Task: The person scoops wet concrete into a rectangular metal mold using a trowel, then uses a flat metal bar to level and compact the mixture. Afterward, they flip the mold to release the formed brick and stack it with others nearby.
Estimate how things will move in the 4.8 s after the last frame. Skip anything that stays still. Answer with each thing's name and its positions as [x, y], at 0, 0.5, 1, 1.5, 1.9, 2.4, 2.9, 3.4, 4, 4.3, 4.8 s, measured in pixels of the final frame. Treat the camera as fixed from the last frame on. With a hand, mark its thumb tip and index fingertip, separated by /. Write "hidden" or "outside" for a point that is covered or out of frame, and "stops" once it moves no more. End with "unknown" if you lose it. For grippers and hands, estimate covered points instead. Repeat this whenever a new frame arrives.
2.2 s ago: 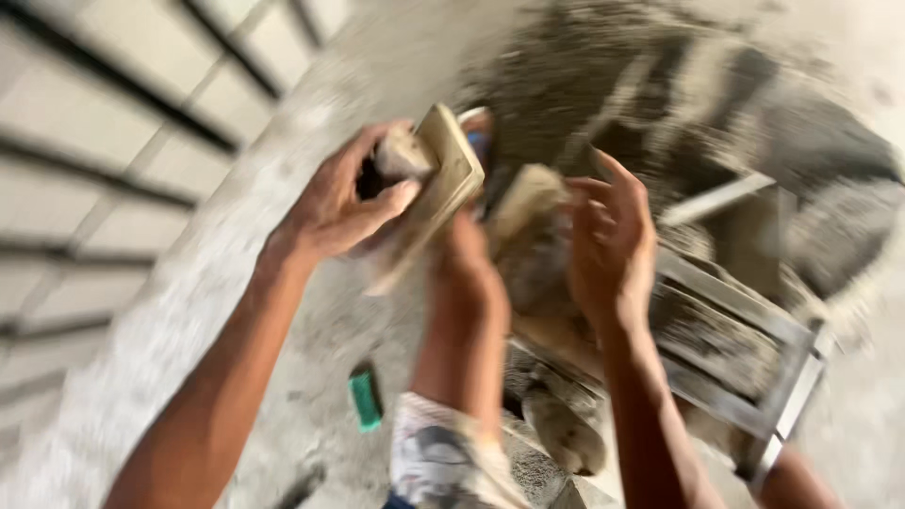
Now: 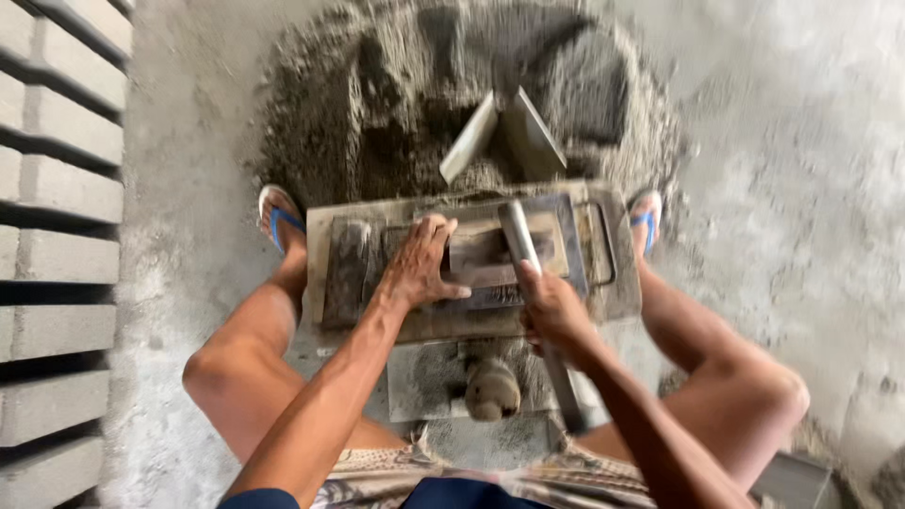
light wooden tamper block with handle: [488, 249] [496, 239] [494, 246] [493, 228] [515, 227] [492, 230] [166, 314] [236, 408] hidden hidden hidden
shiny metal bar: [542, 314] [553, 295] [556, 304] [566, 281] [609, 246] [592, 241] stops
flat metal scoop trowel: [792, 481] [792, 481] [792, 481] [792, 481] [792, 481] [792, 481] [792, 481] [792, 481] [792, 481] [792, 481] [830, 486]
left hand: [470, 292]/[455, 218] [481, 285]/[457, 214] [479, 291]/[453, 222] [481, 284]/[456, 214] [530, 267]/[510, 222] [507, 248]/[492, 215] [215, 326]/[177, 296] [249, 380]/[223, 363] [467, 203]/[466, 181] [563, 189]/[562, 180] outside/[896, 429]
right hand: [529, 255]/[529, 291] [527, 246]/[526, 277] [537, 247]/[528, 282] [554, 255]/[538, 287] [628, 255]/[629, 249] [549, 244]/[526, 209] [203, 317]/[185, 303] [197, 377]/[166, 365] [496, 243]/[533, 204] [597, 270]/[595, 228] [774, 440]/[772, 452]

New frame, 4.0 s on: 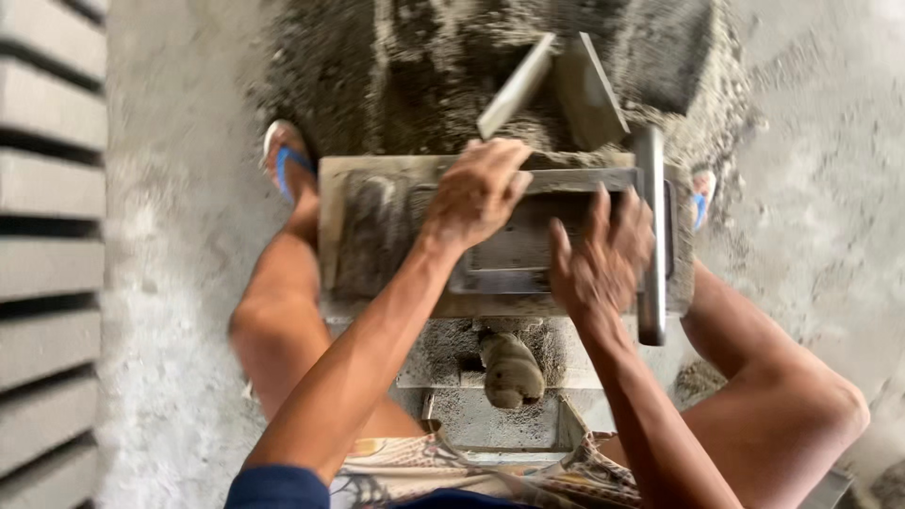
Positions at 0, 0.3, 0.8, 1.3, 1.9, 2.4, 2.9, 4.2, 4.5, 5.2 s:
flat metal scoop trowel: [844, 495] [844, 495] outside [677, 448] [756, 483] outside [625, 273] [746, 171] [811, 268] outside
left hand: [531, 184]/[531, 156] [660, 184]/[656, 173] outside [874, 464]/[849, 449] outside outside [522, 226]/[529, 192] [517, 229]/[518, 187] [582, 236]/[593, 194] outside
right hand: [552, 233]/[606, 194] [667, 281]/[677, 233] [787, 465]/[780, 474] [679, 452]/[670, 460] [731, 468]/[726, 481] outside [609, 299]/[622, 300] [687, 201]/[717, 163] [772, 272]/[770, 243] outside

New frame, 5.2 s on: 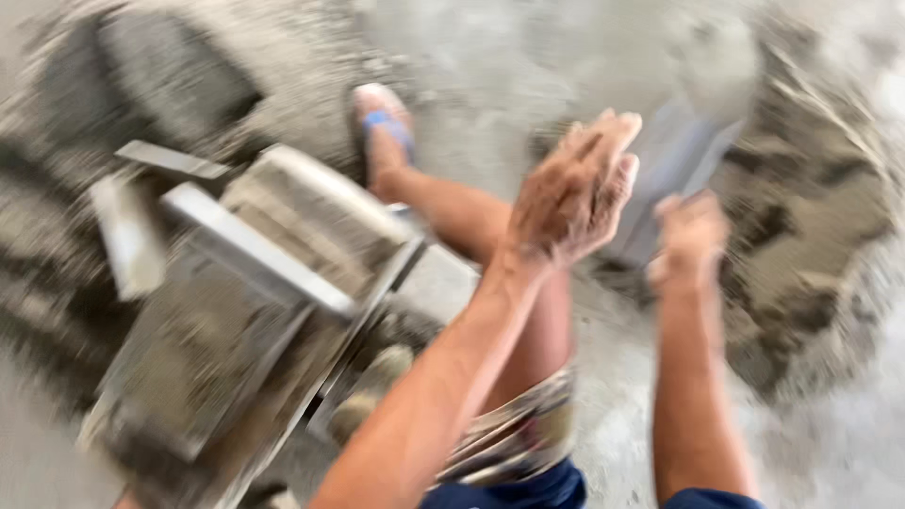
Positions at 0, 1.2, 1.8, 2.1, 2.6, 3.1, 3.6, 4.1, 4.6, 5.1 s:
flat metal scoop trowel: [672, 177] [454, 244] [203, 280] [246, 291] [200, 398] [234, 312] [158, 311] [227, 311] [239, 315] [264, 178]
left hand: [621, 170]/[627, 128] [261, 233]/[277, 179] [103, 437]/[77, 412] [95, 444]/[71, 412] [58, 482]/[42, 443] [113, 434]/[95, 401] [106, 436]/[90, 401] outside/[31, 476] [126, 436]/[101, 408] [173, 319]/[182, 286]
right hand: [659, 205]/[665, 208] [468, 256]/[473, 214] [198, 300]/[184, 267] [248, 294]/[233, 264] [200, 421]/[177, 361] [222, 320]/[181, 245] [150, 316]/[152, 290] [213, 356]/[214, 316] [240, 334]/[231, 261] [292, 196]/[293, 127]

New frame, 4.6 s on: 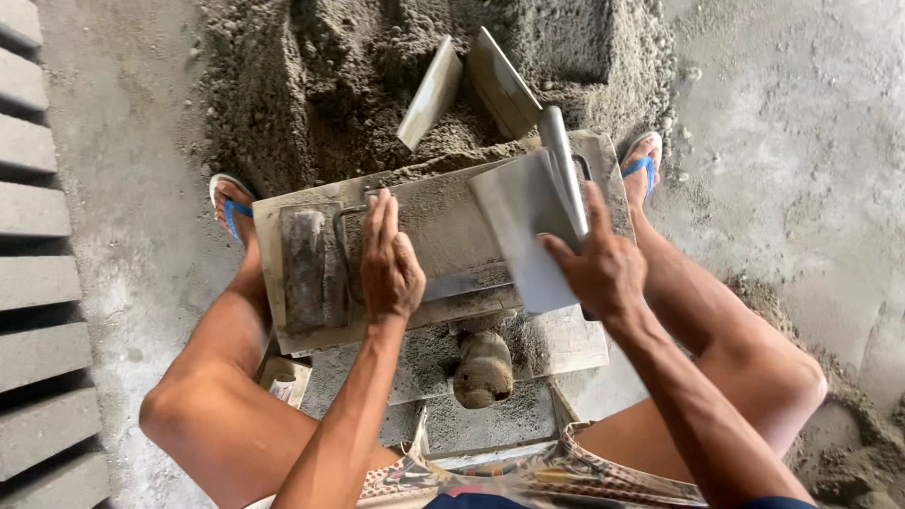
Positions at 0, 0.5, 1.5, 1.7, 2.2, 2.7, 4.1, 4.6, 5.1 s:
shiny metal bar: [571, 209] [571, 209] [571, 209] [571, 209] [571, 209] [571, 209] [589, 264] [536, 229] [496, 280]
flat metal scoop trowel: [530, 230] [726, 184] [813, 410] stops
dark press plate with raised handle: [311, 269] [311, 269] [311, 269] [311, 269] [311, 269] [303, 264] [471, 224] [449, 237] [444, 243]
left hand: [399, 242]/[395, 204] [593, 215]/[607, 196] [678, 150]/[683, 142] [599, 117]/[609, 104] [433, 176]/[439, 164] [324, 248]/[282, 265] [514, 250]/[493, 191] [468, 283]/[431, 201] [450, 292]/[415, 210]
right hand: [539, 249]/[585, 194] [768, 217]/[831, 179] [632, 306]/[614, 281] [596, 245]/[576, 231] [502, 203]/[493, 186] [505, 246]/[502, 222] [613, 260]/[617, 232] [501, 235]/[517, 221] [437, 239]/[462, 268]

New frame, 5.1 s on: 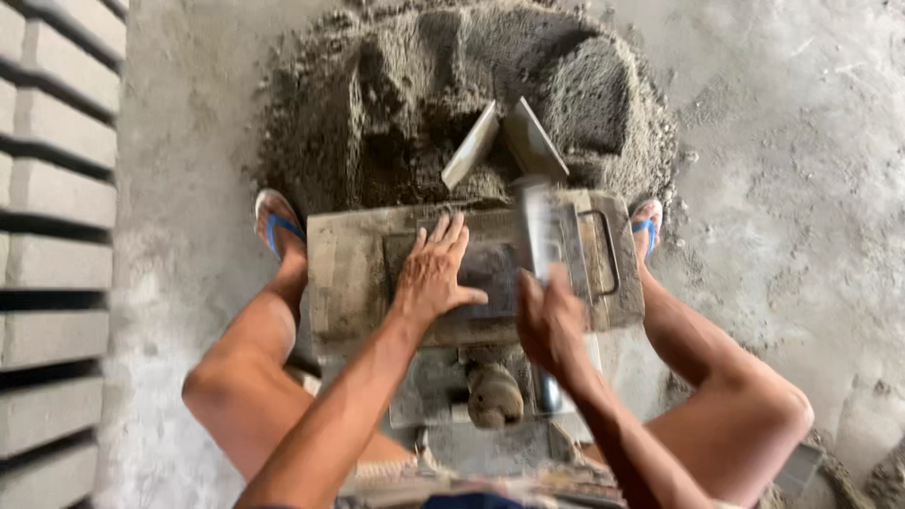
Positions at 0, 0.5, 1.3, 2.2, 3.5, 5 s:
shiny metal bar: [543, 294] [534, 302] [549, 308] [531, 303] [633, 267] [611, 246]
dark press plate with raised handle: [481, 269] [486, 264] [491, 268] [484, 262] [491, 270] [505, 382]
rectangular metal mold with handles: [488, 269] [488, 269] [488, 269] [488, 269] [489, 273] [512, 369]
left hand: [487, 309]/[464, 237] [488, 309]/[467, 236] [489, 310]/[465, 236] [485, 309]/[462, 239] [389, 232]/[391, 251] [436, 285]/[425, 292]
right hand: [502, 256]/[513, 283] [512, 268]/[514, 300] [530, 265]/[530, 303] [510, 275]/[515, 303] [632, 269]/[633, 271] [630, 371]/[618, 370]

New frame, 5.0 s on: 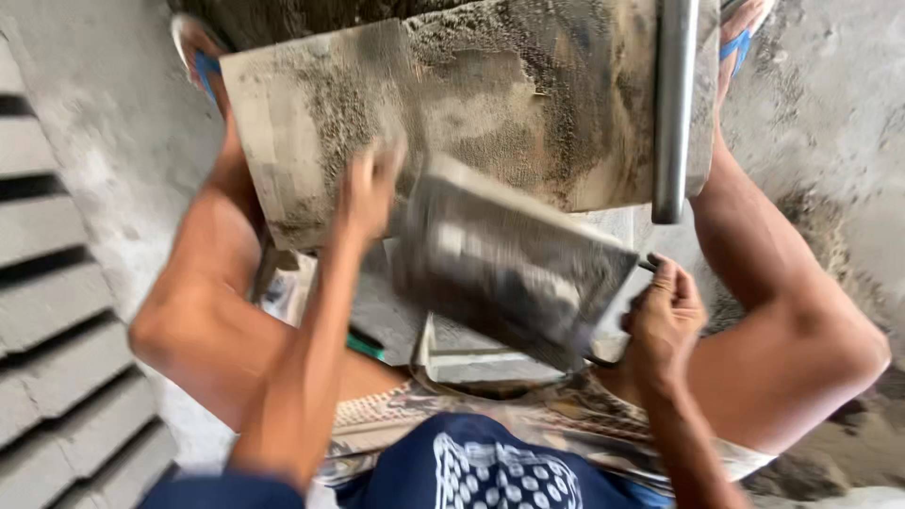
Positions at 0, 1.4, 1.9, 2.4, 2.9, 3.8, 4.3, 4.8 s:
dark press plate with raised handle: [502, 273] [525, 304] [535, 314] [266, 121] [253, 147] [253, 147] [253, 147] hidden
fresh concrete brick on its plate: hidden hidden hidden [481, 303] [481, 303] [408, 177] hidden hidden
left hand: [401, 150]/[396, 158] [535, 357]/[512, 291] [536, 343]/[518, 290] [325, 155]/[267, 147] [339, 218]/[358, 209] [212, 149]/[297, 140] unknown
right hand: [671, 262]/[654, 260] [601, 361]/[625, 314] [602, 367]/[624, 311] [308, 111]/[256, 56] [568, 156]/[551, 132] [520, 23]/[497, 84] unknown

